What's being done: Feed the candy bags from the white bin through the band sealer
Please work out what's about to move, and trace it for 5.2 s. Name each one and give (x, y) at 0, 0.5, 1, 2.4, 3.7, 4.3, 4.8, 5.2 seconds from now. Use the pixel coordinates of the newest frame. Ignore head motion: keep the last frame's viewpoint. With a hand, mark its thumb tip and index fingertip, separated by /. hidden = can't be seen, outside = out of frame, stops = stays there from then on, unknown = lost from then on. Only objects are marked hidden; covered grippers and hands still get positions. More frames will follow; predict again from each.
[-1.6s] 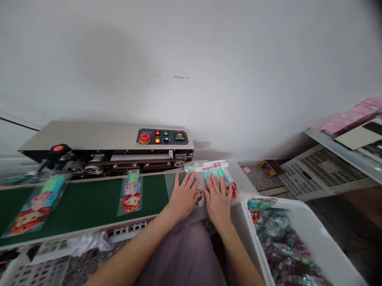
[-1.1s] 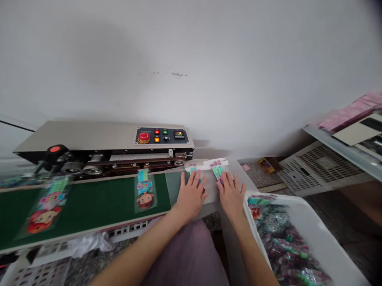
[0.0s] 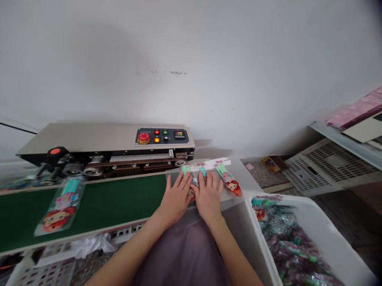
red-haired doll candy bag: (188, 184) (137, 195) (137, 195) hidden hidden hidden hidden hidden
red-haired doll candy bag: (204, 182) (199, 185) (151, 191) hidden hidden hidden hidden hidden
red-haired doll candy bag: (229, 181) (223, 180) (204, 183) (146, 207) hidden hidden hidden hidden
small stack of candy bags: (259, 210) (259, 210) (259, 210) (259, 210) (262, 213) (206, 185) stops
red-haired doll candy bag: hidden hidden hidden hidden hidden (192, 185) (189, 186) (151, 190)
left hand: (192, 192)/(192, 179) (206, 192)/(205, 179) (193, 189)/(193, 178) unknown
right hand: (194, 184)/(201, 173) (218, 183)/(222, 173) (205, 188)/(207, 177) (208, 214)/(204, 204) (263, 209)/(258, 199) (211, 175)/(214, 167) (203, 186)/(205, 173) (203, 184)/(199, 174)

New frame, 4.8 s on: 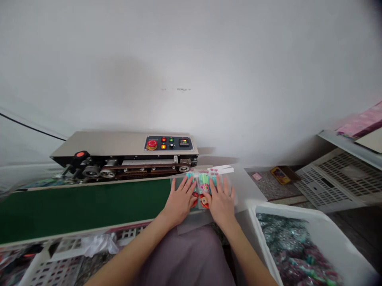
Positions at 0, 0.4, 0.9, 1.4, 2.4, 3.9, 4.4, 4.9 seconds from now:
red-haired doll candy bag: (192, 191) (156, 193) (156, 193) hidden hidden hidden hidden hidden
red-haired doll candy bag: hidden (198, 190) (187, 190) (132, 197) hidden hidden hidden hidden
red-haired doll candy bag: hidden hidden (199, 190) (191, 190) (71, 204) hidden hidden hidden
red-haired doll candy bag: hidden hidden hidden (203, 190) (184, 191) hidden hidden hidden
left hand: (195, 196)/(197, 184) (196, 194)/(200, 183) (192, 196)/(191, 183) (194, 197)/(195, 184) (187, 195)/(188, 183) outside outside outside
right hand: (206, 191)/(208, 180) (206, 190)/(202, 180) (200, 191)/(196, 180) stops

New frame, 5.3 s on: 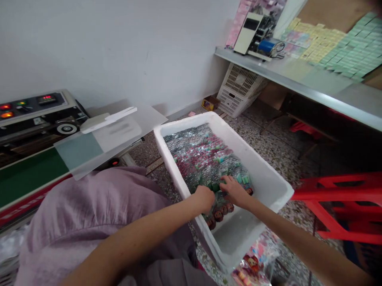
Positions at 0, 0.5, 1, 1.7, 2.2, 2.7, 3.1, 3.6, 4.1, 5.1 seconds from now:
large bunch of candy bags: (222, 202) (223, 203) (224, 205) (226, 207) (232, 200) (99, 139) (48, 105) (81, 112) (102, 118) (73, 124)
left hand: (208, 214)/(209, 200) (213, 228)/(218, 211) (211, 219)/(213, 201) (215, 209)/(216, 200) (220, 193)/(223, 185) (128, 139)/(144, 132) (74, 115)/(90, 111) (95, 118)/(114, 115) (107, 122)/(112, 112) (90, 142)/(93, 133)
right hand: (228, 195)/(223, 191) (227, 201)/(222, 196) (230, 211)/(218, 196) (232, 196)/(221, 196) (245, 179)/(233, 181) (171, 126)/(167, 128) (117, 107)/(114, 107) (132, 113)/(131, 115) (128, 116)/(128, 114) (111, 116)/(108, 112)

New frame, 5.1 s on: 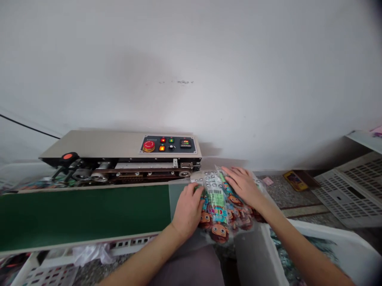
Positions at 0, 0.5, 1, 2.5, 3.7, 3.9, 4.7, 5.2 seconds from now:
large bunch of candy bags: (226, 205) (231, 205) (231, 206) (233, 203) (229, 202) (230, 201) (230, 201) (234, 200)
brown-haired doll candy bag: hidden (195, 199) (191, 202) (0, 218) hidden hidden hidden hidden
brown-haired doll candy bag: hidden hidden hidden (210, 214) (180, 202) (158, 202) (158, 202) hidden
brown-haired doll candy bag: hidden hidden hidden hidden (199, 207) (198, 207) (168, 205) (101, 205)
left hand: (199, 198)/(205, 189) (203, 212)/(201, 193) (200, 213)/(201, 195) (209, 208)/(205, 195) (185, 202)/(185, 188) (198, 213)/(198, 194) (182, 201)/(181, 186) (195, 207)/(196, 190)
right hand: (227, 178)/(222, 168) (221, 188)/(219, 176) (220, 187)/(219, 176) (224, 200)/(221, 188) (201, 202)/(202, 188) (204, 201)/(205, 187) (201, 202)/(202, 188) (204, 201)/(206, 188)

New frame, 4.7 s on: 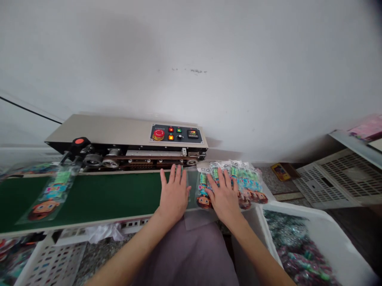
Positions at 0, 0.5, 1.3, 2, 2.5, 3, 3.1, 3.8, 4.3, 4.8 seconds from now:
brown-haired doll candy bag: (178, 189) (116, 188) hidden hidden hidden hidden hidden hidden hidden hidden
brown-haired doll candy bag: (204, 191) (199, 186) (105, 184) hidden hidden hidden hidden hidden hidden hidden
brown-haired doll candy bag: hidden hidden (211, 189) (212, 199) (213, 218) (210, 192) (210, 192) (189, 187) (128, 189) (128, 189)
left hand: (192, 186)/(189, 172) (203, 191)/(203, 177) (206, 196)/(206, 183) (209, 177)/(207, 177) (213, 191)/(209, 192) (201, 183)/(206, 174) (205, 192)/(209, 179) (194, 190)/(194, 176) (202, 201)/(204, 189) (210, 192)/(212, 179)
right hand: (208, 187)/(208, 175) (211, 186)/(212, 175) (212, 167)/(210, 167) (216, 175)/(217, 178) (216, 191)/(216, 192) (208, 167)/(208, 168) (207, 164)/(206, 166) (207, 187)/(207, 178) (204, 177)/(206, 168) (216, 194)/(214, 184)

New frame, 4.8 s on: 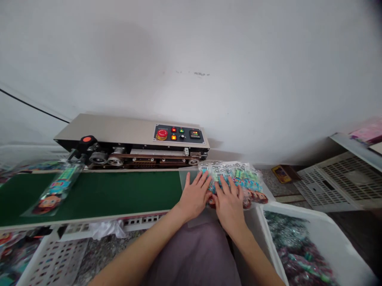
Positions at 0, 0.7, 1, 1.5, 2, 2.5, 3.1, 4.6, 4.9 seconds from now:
brown-haired doll candy bag: (206, 187) (147, 185) (147, 185) hidden hidden hidden hidden hidden hidden
brown-haired doll candy bag: hidden (205, 184) (203, 183) (195, 184) (145, 185) (145, 185) hidden hidden hidden
brown-haired doll candy bag: hidden hidden hidden hidden (211, 190) (208, 186) (203, 183) outside hidden
left hand: (211, 191)/(213, 178) (208, 194)/(210, 182) (200, 193)/(204, 181) (193, 192)/(200, 179) (204, 194)/(206, 187) (205, 194)/(207, 181) (202, 189)/(204, 176) (208, 190)/(207, 179) (210, 190)/(211, 177)
right hand: (216, 192)/(215, 183) (213, 193)/(209, 183) (208, 196)/(204, 186) (203, 195)/(201, 183) (213, 187)/(216, 176) (214, 188)/(213, 177) (211, 190)/(213, 177) (223, 185)/(221, 174) (220, 188)/(216, 176)

